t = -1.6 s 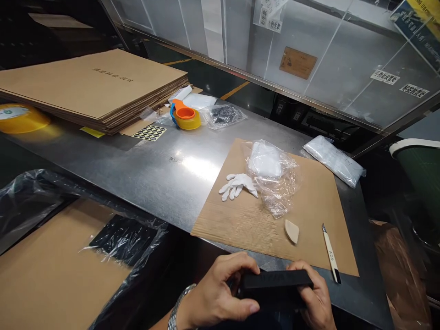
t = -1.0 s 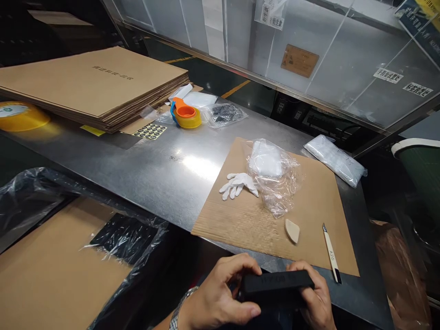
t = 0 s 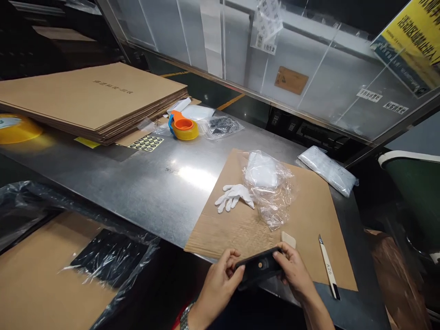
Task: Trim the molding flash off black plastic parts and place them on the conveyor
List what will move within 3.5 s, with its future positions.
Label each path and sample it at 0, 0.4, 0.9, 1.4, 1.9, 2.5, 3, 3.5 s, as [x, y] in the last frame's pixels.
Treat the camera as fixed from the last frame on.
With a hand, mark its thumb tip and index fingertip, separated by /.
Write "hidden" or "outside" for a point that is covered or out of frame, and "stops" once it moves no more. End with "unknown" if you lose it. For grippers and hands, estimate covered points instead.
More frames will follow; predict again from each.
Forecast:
black plastic housing: [260, 267] [255, 246] [259, 250] [259, 250] [259, 250] [258, 254] [248, 277] [248, 256]
small clear plastic bag: hidden [270, 207] [270, 207] [261, 246] [286, 245] [241, 223] [248, 232] [245, 241]
left hand: [244, 266]/[241, 262] [246, 254]/[239, 236] [241, 239]/[241, 224] [260, 232]/[256, 245] [268, 252]/[260, 258] [228, 227]/[235, 220] [235, 237]/[241, 234] [244, 257]/[251, 255]
right hand: [272, 250]/[271, 255] [273, 200]/[272, 201] [272, 198]/[273, 204] [280, 242]/[271, 241] [258, 256]/[264, 264] [260, 246]/[262, 243] [256, 270]/[253, 282] [256, 255]/[253, 249]

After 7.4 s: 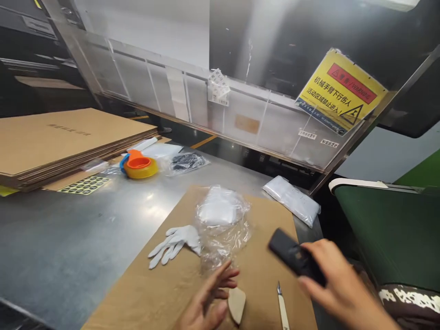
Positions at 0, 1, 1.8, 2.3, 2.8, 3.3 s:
black plastic housing: [296, 258] outside outside outside outside outside
beige wedge-shaped eraser: [236, 304] outside outside outside outside outside
left hand: [219, 305]/[229, 269] outside [146, 304]/[179, 294] outside [154, 307]/[180, 305] [152, 308]/[155, 323]
right hand: [302, 274]/[299, 250] outside outside outside outside outside

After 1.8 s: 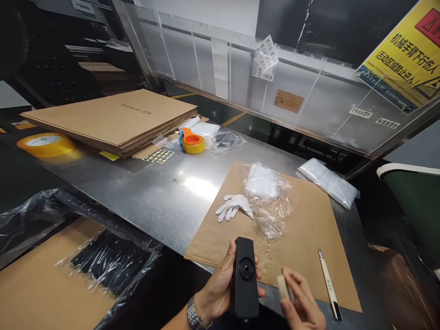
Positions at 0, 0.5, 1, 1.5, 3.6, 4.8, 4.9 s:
black plastic housing: [245, 278] [240, 302] [240, 278] [238, 271] [237, 260] [219, 258] [218, 258]
beige wedge-shaped eraser: [283, 287] [261, 277] [235, 304] [254, 300] [291, 255] stops
white-handled trimming knife: [329, 283] [329, 283] [329, 283] [329, 283] [245, 317] [243, 313] [241, 316]
left hand: [239, 239]/[255, 239] [249, 261]/[267, 271] [241, 243]/[256, 246] [237, 244]/[246, 252] [225, 239]/[235, 229] [203, 253]/[207, 228] [201, 254]/[203, 229]
right hand: [283, 295]/[283, 271] [267, 287]/[260, 265] [241, 318]/[235, 291] [259, 316]/[255, 301] [245, 320]/outside [251, 324]/[242, 297] [250, 324]/[241, 300]

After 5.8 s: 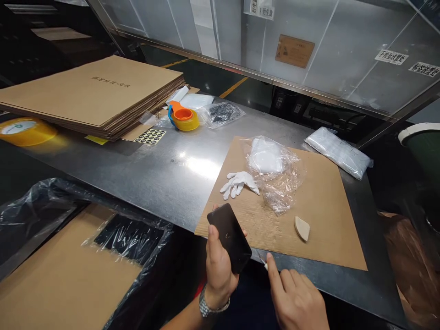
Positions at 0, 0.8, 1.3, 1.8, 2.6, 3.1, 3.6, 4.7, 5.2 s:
black plastic housing: [230, 237] [237, 236] [238, 239] [239, 241] [244, 242] [245, 242] [241, 235] [257, 253] [261, 279]
white-handled trimming knife: [266, 266] [252, 300] [269, 274] [269, 278] [271, 277] [270, 274] [278, 299] [322, 248] [322, 248]
left hand: [213, 224]/[223, 211] [226, 220]/[242, 225] [224, 218]/[243, 215] [225, 221]/[236, 208] [236, 219]/[245, 214] [237, 220]/[243, 211] [228, 214]/[246, 216] [254, 233]/[268, 246] [259, 244]/[277, 275]
right hand: [283, 279]/[269, 257] [251, 279]/[247, 279] [274, 281]/[270, 278] [274, 288]/[269, 275] [279, 280]/[281, 295] [274, 277]/[277, 289] [273, 275]/[268, 305] [248, 294]/[251, 280] [272, 241]/[274, 241]

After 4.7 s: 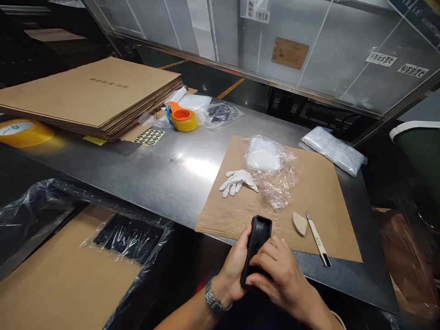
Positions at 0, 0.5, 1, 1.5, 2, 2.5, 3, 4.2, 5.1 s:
black plastic housing: [256, 247] [261, 271] [253, 257] [258, 267] [257, 266] [262, 221] [260, 217] [260, 210] [260, 210]
small clear plastic bag: hidden hidden hidden hidden hidden hidden hidden [275, 166] [273, 181]
left hand: [253, 227]/[267, 238] [258, 237]/[276, 265] [247, 229]/[261, 237] [255, 237]/[274, 257] [255, 233]/[272, 259] [262, 209]/[259, 199] [256, 204]/[256, 196] [271, 165]/[268, 165] [267, 182]/[263, 171]
right hand: [248, 281]/[251, 270] [270, 233]/[272, 233] [258, 283]/[258, 255] [276, 227]/[274, 232] [284, 234]/[278, 234] [277, 177]/[276, 175] [263, 166]/[264, 162] [280, 155]/[278, 154] [280, 180]/[277, 181]

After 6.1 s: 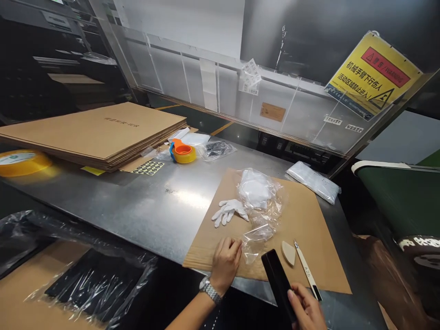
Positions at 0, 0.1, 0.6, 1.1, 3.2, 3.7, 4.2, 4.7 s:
black plastic housing: [280, 287] [269, 296] [260, 287] [257, 264] hidden hidden hidden hidden
black plastic housing: hidden hidden hidden hidden outside outside [278, 238] [245, 259]
small clear plastic bag: [255, 244] [258, 244] [257, 256] [257, 261] hidden hidden hidden hidden
left hand: [239, 245]/[243, 246] [243, 249]/[246, 252] [250, 271]/[253, 276] [265, 294]/[267, 301] unknown
right hand: [285, 290]/[281, 296] [279, 297]/[274, 303] [267, 296]/[266, 298] [271, 279]/[272, 262] outside outside [291, 257]/[287, 237] [275, 262]/[279, 247]

